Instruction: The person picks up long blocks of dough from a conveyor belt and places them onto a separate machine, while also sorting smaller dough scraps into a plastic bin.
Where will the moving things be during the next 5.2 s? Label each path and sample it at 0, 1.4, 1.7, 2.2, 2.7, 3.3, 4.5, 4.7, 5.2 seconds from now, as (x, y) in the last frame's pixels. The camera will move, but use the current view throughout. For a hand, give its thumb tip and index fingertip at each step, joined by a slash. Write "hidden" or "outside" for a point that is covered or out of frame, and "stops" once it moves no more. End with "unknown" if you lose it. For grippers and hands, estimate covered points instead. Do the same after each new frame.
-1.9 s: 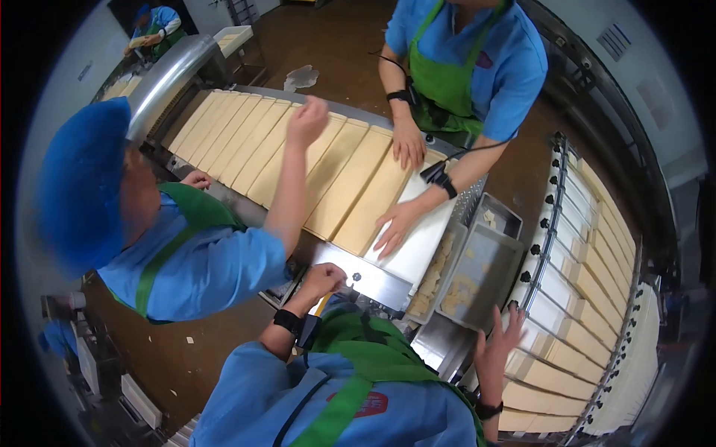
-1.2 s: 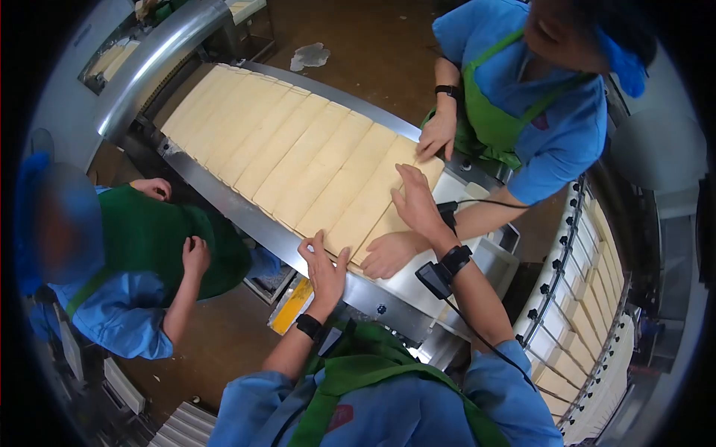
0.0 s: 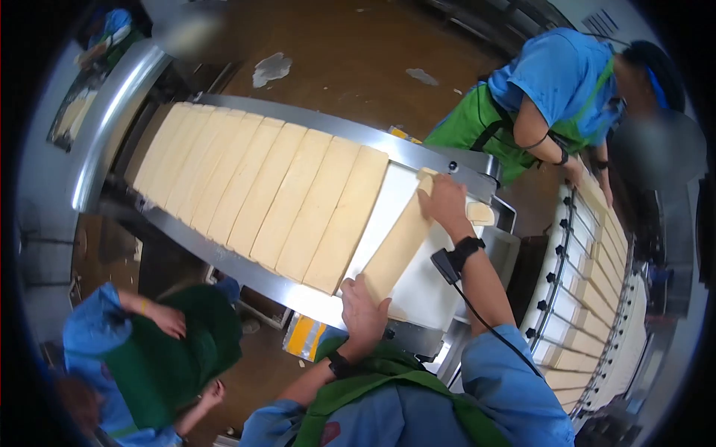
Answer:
long dough block: (397, 244) (562, 300) (566, 303) (581, 312) (585, 318) stops
long dough block: (318, 209) (318, 209) (318, 209) (318, 209) (318, 209) (363, 221) (429, 263) (500, 289) (551, 324)
small dough scrap: hidden hidden hidden (563, 290) (546, 294) hidden hidden hidden hidden
left hand: (385, 301)/(360, 274) (563, 310)/(580, 291) (564, 317)/(578, 296) (563, 296)/(565, 280) (532, 312)/(541, 296) (365, 294)/(333, 279) (420, 301)/(420, 272) (488, 310)/(505, 286) (560, 340)/(573, 319)
right hand: (420, 194)/(434, 181) (583, 305)/(582, 311) (583, 306)/(583, 314) (567, 304)/(580, 295) (560, 299)/(572, 287) (402, 194)/(405, 175) (492, 269)/(513, 259) (559, 307)/(575, 307) (573, 328)/(576, 332)

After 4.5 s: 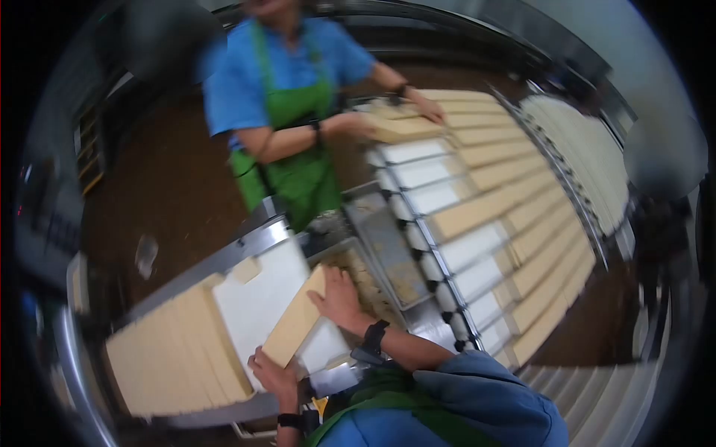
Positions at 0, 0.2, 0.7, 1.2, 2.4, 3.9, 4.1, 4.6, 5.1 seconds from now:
long dough block: (295, 318) (384, 285) (485, 244) (496, 235) hidden (501, 239) stops
long dough block: (222, 341) hidden hidden hidden (246, 325) (397, 284) (449, 285) (456, 282) (471, 275)
left hand: (292, 359)/(264, 345) (335, 327)/(315, 304) (462, 266)/(452, 236) (442, 258)/(439, 237) (246, 386)/(220, 390) (370, 325)/(359, 297) (441, 321)/(440, 287) (467, 295)/(464, 276) (475, 288)/(475, 268)
right hand: (311, 292)/(324, 265) (401, 258)/(425, 236) (488, 225)/(500, 222) (454, 262)/(463, 235) (200, 309)/(193, 293) (460, 257)/(477, 246) (509, 253)/(517, 248) (502, 250)/(512, 250) (499, 268)/(512, 259)

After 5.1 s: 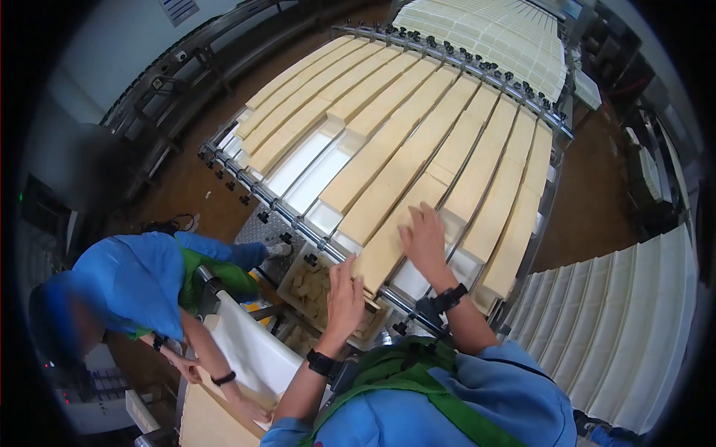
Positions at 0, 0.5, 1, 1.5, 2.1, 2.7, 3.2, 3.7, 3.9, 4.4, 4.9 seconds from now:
long dough block: (392, 240) (392, 239) (378, 261) (382, 260) (384, 256) (410, 222) (396, 215) (384, 240) stops
long dough block: (235, 406) (235, 406) (235, 406) (235, 406) (235, 406) (235, 406) (235, 406) (235, 406) (235, 406) (243, 383) (249, 382)
small dough scrap: hidden hidden hidden hidden hidden (381, 292) (323, 313) (297, 362) hidden hidden hidden
left hand: (360, 278)/(353, 255) (360, 277)/(354, 256) (334, 298)/(337, 276) (336, 296)/(341, 274) (339, 295)/(342, 273) (366, 275)/(373, 245) (311, 318)/(303, 284) (290, 363)/(287, 344) (275, 370)/(269, 356) (261, 426)/(250, 437) (258, 421)/(247, 433)
right hand: (400, 228)/(412, 208) (418, 188)/(435, 180) (397, 202)/(417, 197) (394, 203)/(416, 201) (392, 202)/(419, 192) (386, 233)/(404, 207) (371, 272)/(356, 249) (369, 272)/(345, 256) (366, 275)/(352, 247) (208, 380)/(199, 375) (203, 382)/(196, 372)

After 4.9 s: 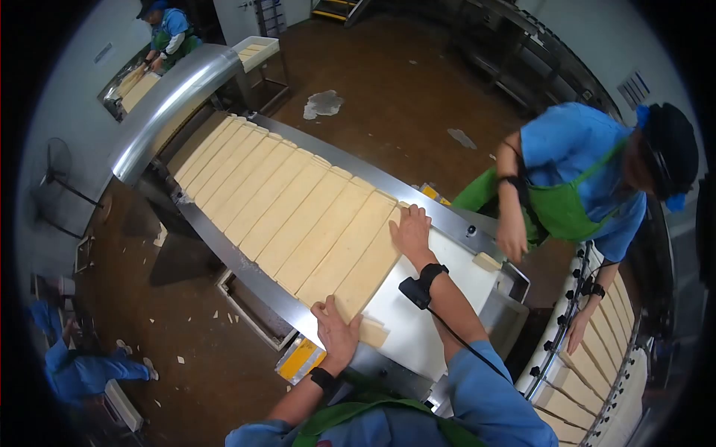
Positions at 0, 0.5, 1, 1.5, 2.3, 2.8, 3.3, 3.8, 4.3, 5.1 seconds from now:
long dough block: (370, 266) (433, 292) (499, 359) (513, 443) outside (552, 430) (552, 430) (552, 430) (552, 430) hidden
long dough block: (323, 236) (323, 236) (323, 236) (323, 236) (323, 236) (323, 236) (323, 236) (323, 236) (323, 236) (375, 261)
small dough scrap: hidden hidden hidden hidden outside (500, 432) hidden hidden hidden hidden
left hand: (360, 318)/(332, 297) (395, 318)/(385, 279) (451, 358)/(469, 335) (499, 446)/(518, 433) (509, 440)/(530, 434) (500, 422)/(529, 417) (473, 366)/(478, 341) (462, 383)/(464, 360) (454, 384)/(457, 364) (357, 326)/(330, 308)
right hand: (392, 224)/(403, 213) (475, 283)/(489, 279) (525, 374)/(538, 375) (543, 443)/outside (523, 446)/outside (497, 439)/(507, 435) (501, 440)/(509, 435) (502, 443)/(507, 437) (504, 439)/(517, 429) (449, 303)/(454, 283)

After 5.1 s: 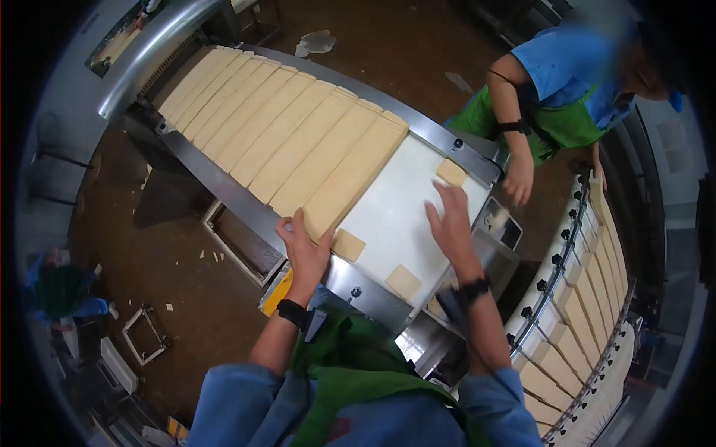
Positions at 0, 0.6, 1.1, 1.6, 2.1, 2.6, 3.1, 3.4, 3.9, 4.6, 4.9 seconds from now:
long dough block: (355, 175) (343, 171) (404, 199) (453, 248) (502, 409) (484, 417) (498, 425) (505, 425) (505, 425) (505, 425) hidden
small dough scrap: hidden hidden hidden hidden hidden hidden (467, 426) (469, 403) hidden hidden hidden
left hand: (326, 233)/(297, 210) (332, 235)/(305, 206) (363, 241)/(348, 205) (387, 253)/(392, 218) (473, 405)/(508, 391) (474, 424)/(488, 407) (471, 420)/(498, 414) (468, 395)/(500, 390) (448, 323)/(445, 296) (434, 331)/(437, 317) (403, 306)/(405, 301)
right hand: (429, 207)/(435, 184) (380, 131)/(394, 117) (446, 176)/(466, 177) (482, 245)/(506, 246) (521, 422)/(523, 428) (507, 422)/(509, 427) (466, 427)/(487, 422) (466, 421)/(474, 415) (467, 417)/(481, 410) (469, 413)/(486, 402) (482, 390)/(504, 375)

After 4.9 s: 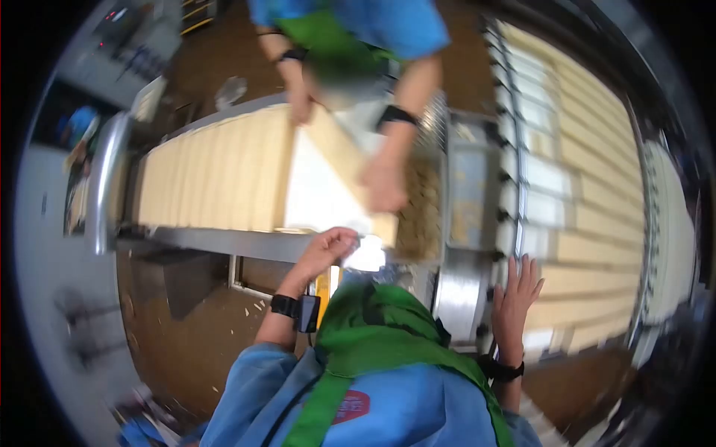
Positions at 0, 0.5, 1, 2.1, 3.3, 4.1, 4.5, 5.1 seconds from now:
long dough block: (272, 168) (294, 169) (299, 177) (523, 288) (557, 366) (570, 365) stops
small dough scrap: hidden hidden hidden hidden hidden (467, 285) (452, 277) hidden
left hand: (350, 241)/(356, 236) (276, 219)/(248, 213) (285, 216)/(253, 206) (470, 281)/(502, 250) (512, 362)/(524, 338) (458, 283)/(487, 270) (441, 295)/(456, 277) (418, 295)/(430, 283)
right hand: (499, 287)/(512, 259) (284, 134)/(282, 119) (275, 127)/(283, 113) (572, 311)/(584, 320) (555, 354)/(566, 352) (499, 361)/(503, 351) (501, 360)/(515, 342) (499, 350)/(513, 333)

